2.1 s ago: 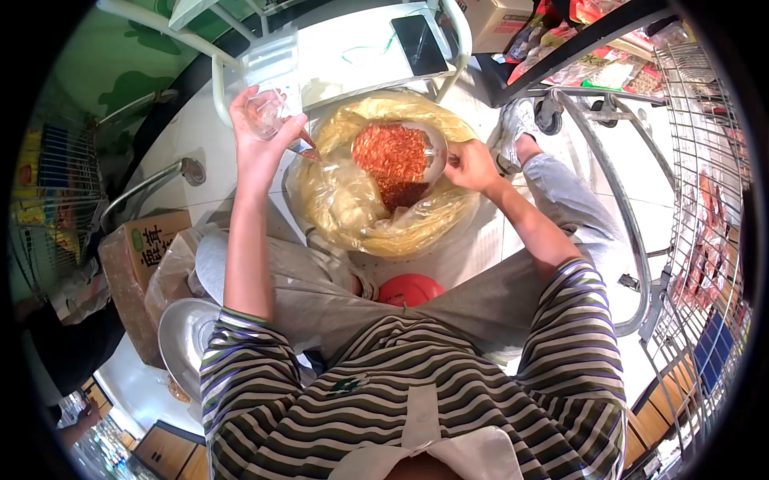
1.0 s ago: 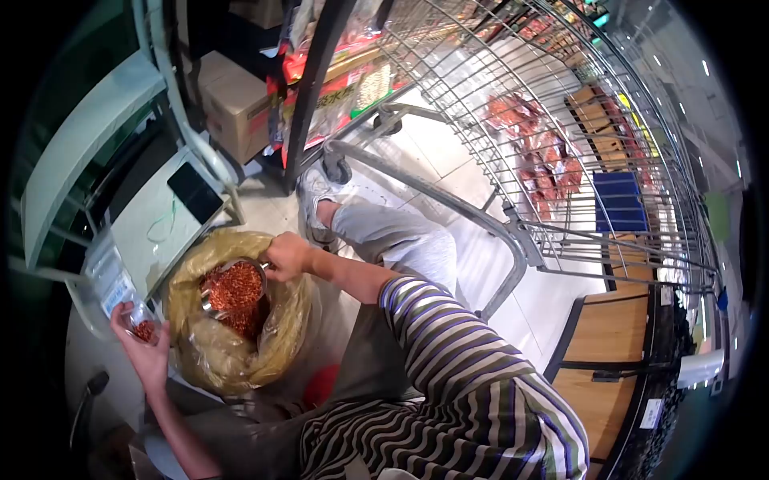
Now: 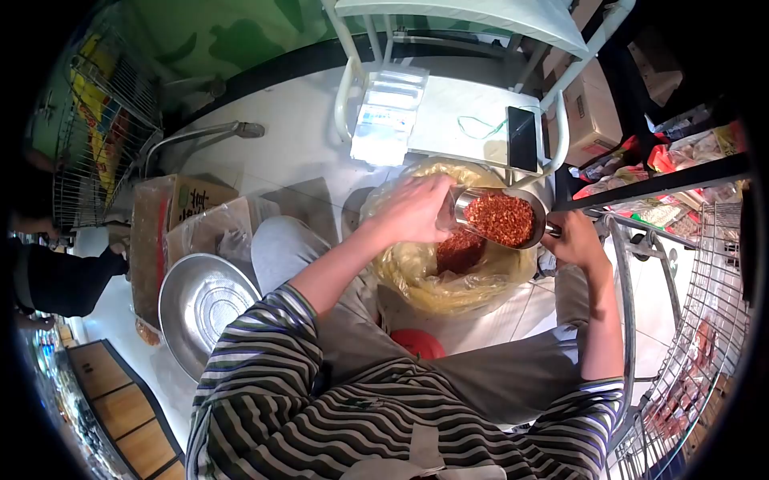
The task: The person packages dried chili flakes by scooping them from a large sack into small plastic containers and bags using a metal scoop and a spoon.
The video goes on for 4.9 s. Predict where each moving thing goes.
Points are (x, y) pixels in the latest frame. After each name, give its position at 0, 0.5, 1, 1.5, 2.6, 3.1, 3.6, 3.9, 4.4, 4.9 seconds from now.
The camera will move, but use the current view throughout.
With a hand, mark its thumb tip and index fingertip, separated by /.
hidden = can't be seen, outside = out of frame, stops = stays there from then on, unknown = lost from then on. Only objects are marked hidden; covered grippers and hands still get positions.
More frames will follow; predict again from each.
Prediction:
metal scoop: (503, 218) (497, 215) (498, 200) (502, 192) (507, 190) (538, 174) (529, 181) (515, 193) (497, 212) (463, 222)
small clear plastic bag: (449, 209) (448, 220) (451, 203) (461, 201) (454, 197) (452, 197) (441, 185) (433, 181) (427, 175) (422, 174)
left hand: (446, 232)/(449, 181) (445, 241)/(447, 194) (461, 228)/(449, 171) (466, 230)/(449, 170) (471, 225)/(449, 164) (475, 225)/(449, 163) (467, 212)/(435, 155) (460, 202)/(427, 150) (459, 202)/(424, 147) (449, 197)/(417, 140)
right hand: (544, 237)/(551, 231) (545, 228)/(539, 211) (567, 197)/(568, 187) (577, 167)/(564, 166) (597, 172)/(582, 165) (648, 174)/(626, 160) (594, 157)/(585, 158) (550, 169)/(547, 168) (505, 208)/(508, 198) (480, 242)/(470, 231)

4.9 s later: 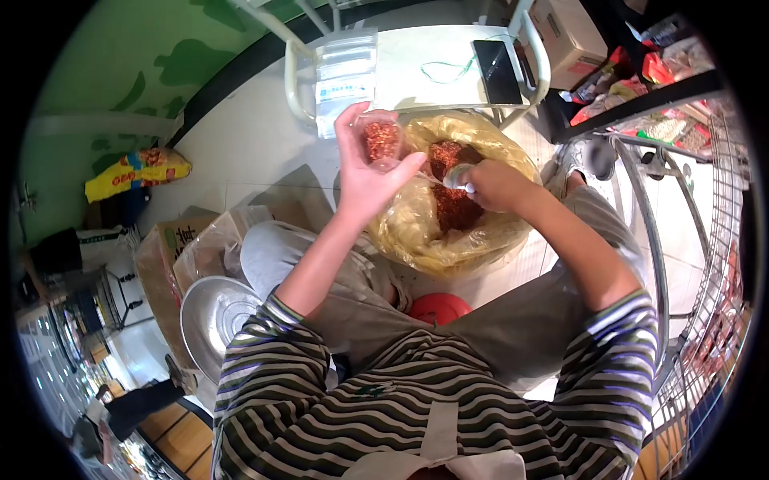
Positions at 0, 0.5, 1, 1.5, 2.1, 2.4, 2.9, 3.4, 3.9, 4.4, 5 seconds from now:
metal scoop: (457, 174) (455, 211) stops
small clear plastic bag: (382, 142) (395, 165) (406, 151) (389, 143) (393, 162) (393, 162) (404, 169) (390, 173) (404, 183) (399, 184) (393, 164)
left hand: (420, 158)/(366, 105) (407, 192)/(366, 104) (400, 208)/(341, 137) (384, 209)/(337, 130) (406, 215)/(363, 135) (405, 222)/(380, 133) (414, 220)/(376, 135) (411, 212)/(381, 131) (414, 227)/(391, 139) (411, 229)/(390, 143) (412, 198)/(365, 138)
right hand: (475, 195)/(461, 185) (433, 136)/(423, 137) (437, 144)/(423, 117) (431, 140)/(425, 125) (411, 167)/(401, 147) (411, 170)/(393, 138) (417, 168)/(398, 138) (404, 166)/(382, 136) (411, 167)/(404, 159) (406, 182)/(395, 164) (414, 173)/(425, 160)

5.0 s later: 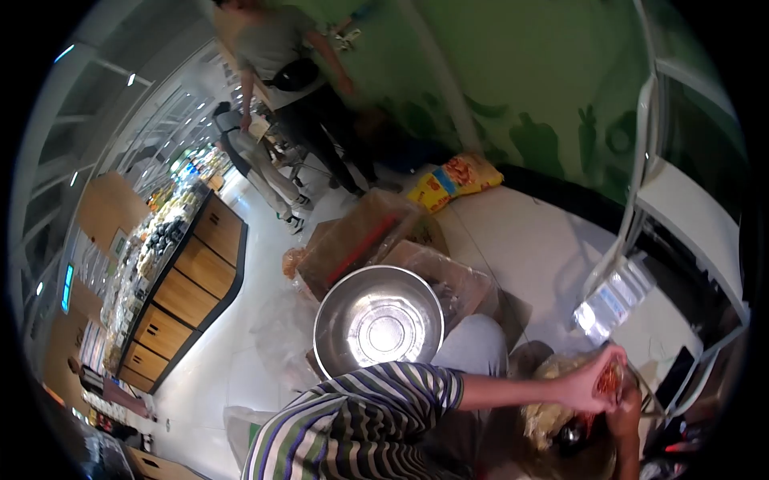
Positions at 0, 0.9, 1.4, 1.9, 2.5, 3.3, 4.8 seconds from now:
small clear plastic bag: (609, 379) (612, 375) (611, 368) (608, 370) (616, 356) (625, 373) (613, 382)
left hand: (604, 404)/(625, 357) (610, 397)/(623, 346) (607, 391)/(618, 339) (611, 384)/(616, 335) (623, 373)/(631, 328) (628, 399)/(643, 348) (607, 383)/(649, 344)
right hand: (604, 393)/(614, 392) (613, 397)/(613, 386) (612, 390)/(613, 379) (615, 395)/(615, 390) (607, 402)/(625, 371) (606, 412)/(635, 382) (623, 397)/(624, 389)

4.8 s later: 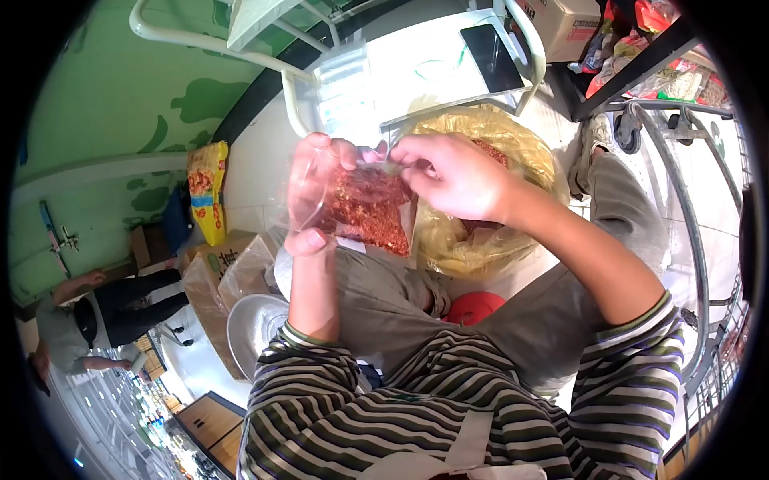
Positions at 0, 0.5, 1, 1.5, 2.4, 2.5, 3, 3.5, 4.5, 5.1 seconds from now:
small clear plastic bag: (358, 202) (353, 161) (360, 134) (377, 123) (382, 112) (380, 109) (380, 114) (392, 116) (403, 121) (427, 111)
left hand: (315, 244)/(322, 132) (306, 188)/(315, 113) (342, 166)/(321, 123) (348, 139)/(355, 111) (357, 130)/(360, 104) (349, 128)/(352, 100) (340, 133)/(352, 104) (352, 132)/(359, 102) (354, 139)/(360, 117) (406, 186)/(403, 166)
right hand: (416, 173)/(410, 164) (408, 142)/(400, 142) (411, 117)/(403, 114) (425, 109)/(424, 110) (421, 98)/(419, 95) (420, 98)/(418, 94) (426, 120)/(431, 115) (447, 120)/(452, 112) (443, 106)/(445, 105) (461, 104)/(456, 94)

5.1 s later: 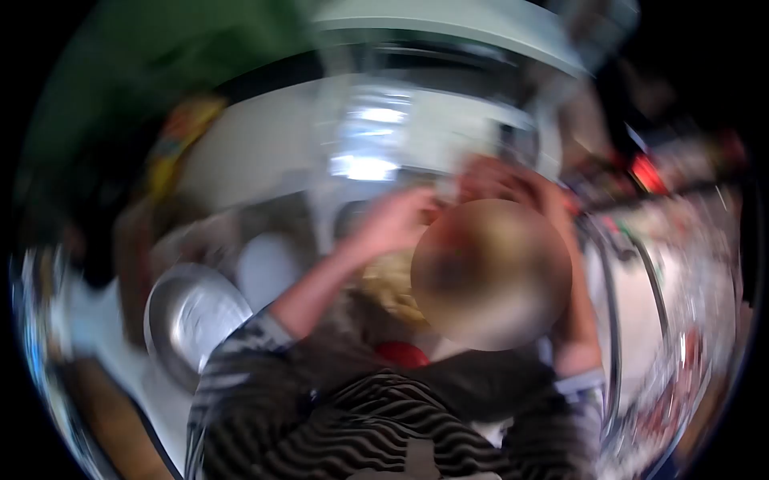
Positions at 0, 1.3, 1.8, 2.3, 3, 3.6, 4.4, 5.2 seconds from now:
small clear plastic bag: (481, 180) hidden hidden (385, 201) (447, 184) (444, 177) (444, 181) (450, 176)

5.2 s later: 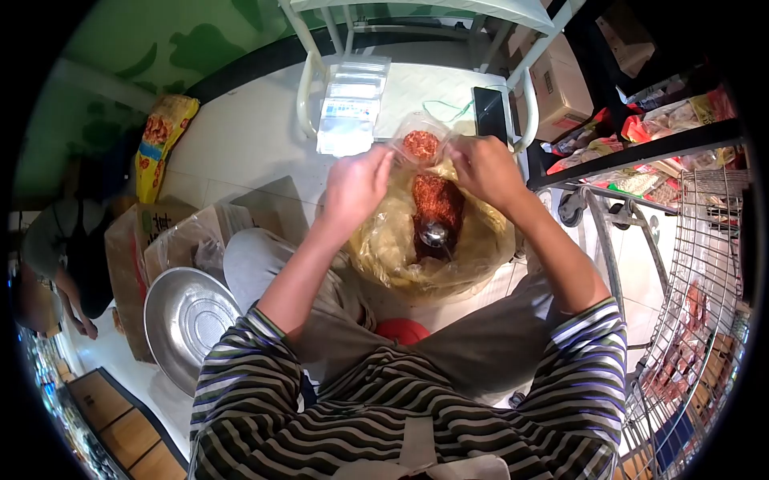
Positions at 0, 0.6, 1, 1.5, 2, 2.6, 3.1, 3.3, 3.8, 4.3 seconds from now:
small clear plastic bag: (421, 144) (410, 149) (408, 153) (416, 145) (417, 148) (420, 145) (406, 154) (401, 157) (407, 165) (409, 177)
left hand: (386, 156)/(386, 152) (381, 154)/(382, 150) (379, 148)/(379, 144) (385, 155)/(388, 149) (390, 153)/(391, 153) (385, 156)/(384, 153) (416, 177)/(386, 128) (424, 190)/(376, 122) (420, 193)/(387, 136) (435, 205)/(401, 144)
right hand: (452, 153)/(455, 155) (451, 152)/(443, 148) (449, 152)/(444, 150) (449, 157)/(445, 155) (454, 152)/(449, 151) (453, 153)/(449, 151) (439, 155)/(442, 167) (426, 175)/(430, 177) (416, 194)/(429, 191) (433, 186)/(438, 167)

